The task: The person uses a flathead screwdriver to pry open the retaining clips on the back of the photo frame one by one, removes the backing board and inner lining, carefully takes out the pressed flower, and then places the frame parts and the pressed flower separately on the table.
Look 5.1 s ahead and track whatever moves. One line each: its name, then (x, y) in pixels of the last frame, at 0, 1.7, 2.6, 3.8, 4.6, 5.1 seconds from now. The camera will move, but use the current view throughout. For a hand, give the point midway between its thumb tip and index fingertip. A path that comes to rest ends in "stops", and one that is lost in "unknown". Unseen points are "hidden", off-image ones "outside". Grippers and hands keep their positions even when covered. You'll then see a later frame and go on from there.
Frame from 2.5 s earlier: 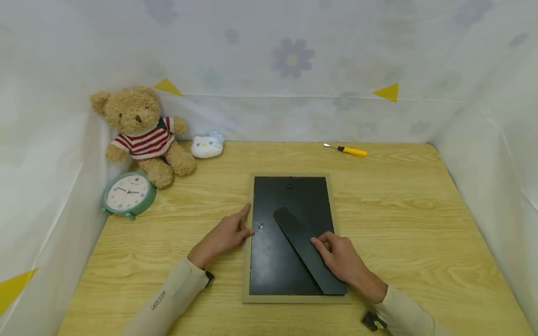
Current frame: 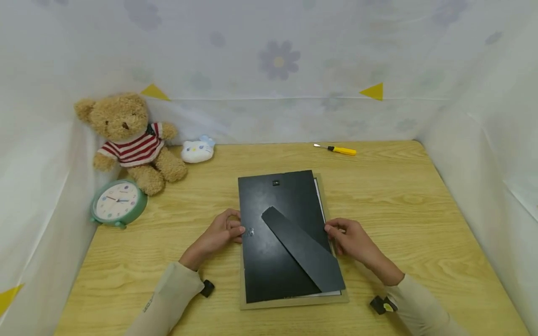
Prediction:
black backing board with stand: (284, 234) (391, 206) (388, 207) (383, 190) (381, 185) (381, 185)
left hand: (246, 225) (252, 248) (251, 248) unknown
right hand: (327, 228) (426, 199) (402, 208) (383, 206) (377, 196) (311, 248)

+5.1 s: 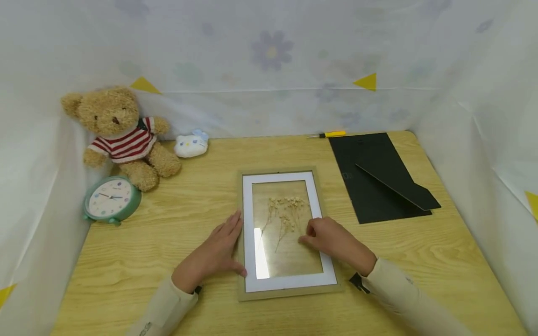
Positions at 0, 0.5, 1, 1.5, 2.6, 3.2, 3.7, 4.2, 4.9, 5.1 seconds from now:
single dried flower sprig: (294, 209) (294, 209) (309, 211) (309, 227) (299, 239) (299, 239) (296, 240) (301, 237) (381, 228) (399, 232)
left hand: (247, 245) (247, 260) unknown
right hand: (307, 240) (310, 234) (322, 236) (328, 254) (319, 260) (305, 261) (318, 261) (324, 258) (393, 253) (412, 256)

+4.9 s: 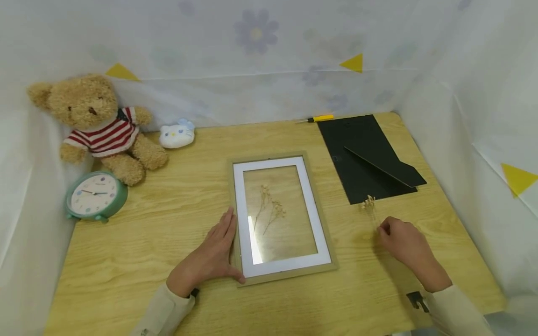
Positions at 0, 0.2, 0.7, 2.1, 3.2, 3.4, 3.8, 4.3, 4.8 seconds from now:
single dried flower sprig: (371, 209) (388, 212) (402, 211) stops
pair of dried flower sprigs: (270, 205) (270, 205) (270, 205) (270, 205) (276, 205) (277, 204) (294, 199) (352, 194) (398, 201)
right hand: (383, 232) (400, 233) (412, 231) (272, 235) (290, 225) (292, 224) (308, 222) (366, 221) (412, 233)

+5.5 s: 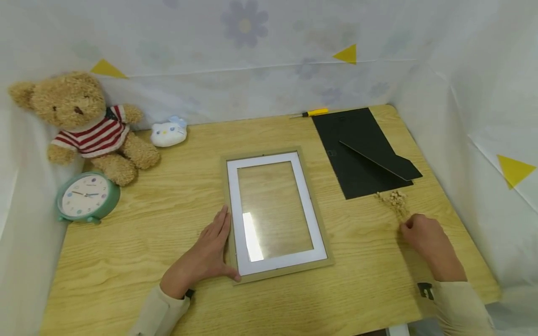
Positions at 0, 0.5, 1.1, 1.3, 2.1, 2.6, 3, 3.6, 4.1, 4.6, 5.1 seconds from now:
white mat board: (274, 211) (274, 211) (274, 211) (274, 211) (279, 210) (278, 209) (279, 208) (262, 206) (198, 214) (176, 226) (174, 235)
left hand: (237, 245) (237, 245) (238, 245) (238, 246) (245, 226) (245, 219) (245, 220) (224, 218) (157, 230) (134, 241) (133, 247)

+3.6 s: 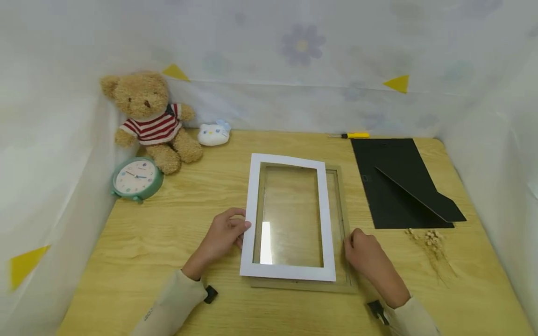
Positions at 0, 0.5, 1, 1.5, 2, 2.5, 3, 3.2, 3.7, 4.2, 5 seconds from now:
white mat board: (289, 215) (228, 211) (207, 219) (203, 227) stops
left hand: (250, 220) (190, 219) (169, 225) (167, 230) (169, 235) (168, 235) (167, 235) (168, 233) (229, 213) (256, 222) (262, 222)

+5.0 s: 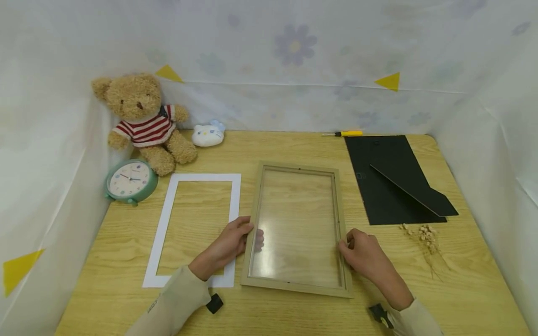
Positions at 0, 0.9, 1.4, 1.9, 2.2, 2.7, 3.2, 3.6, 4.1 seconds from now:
wooden photo frame: (297, 226) (298, 226) (299, 229) (300, 235) (302, 238) (304, 247) (306, 255) stops
clear plastic sheet: (297, 225) (298, 223) (300, 224) (301, 223) (297, 214) (267, 176) (264, 141) (271, 136) (281, 140)
left hand: (257, 221) (259, 218) (264, 224) (271, 240) (259, 226) (232, 176) (230, 119) (247, 108) (259, 110)
right hand: (345, 244) (346, 244) (347, 246) (349, 252) (351, 254) (354, 265) (355, 271) stops

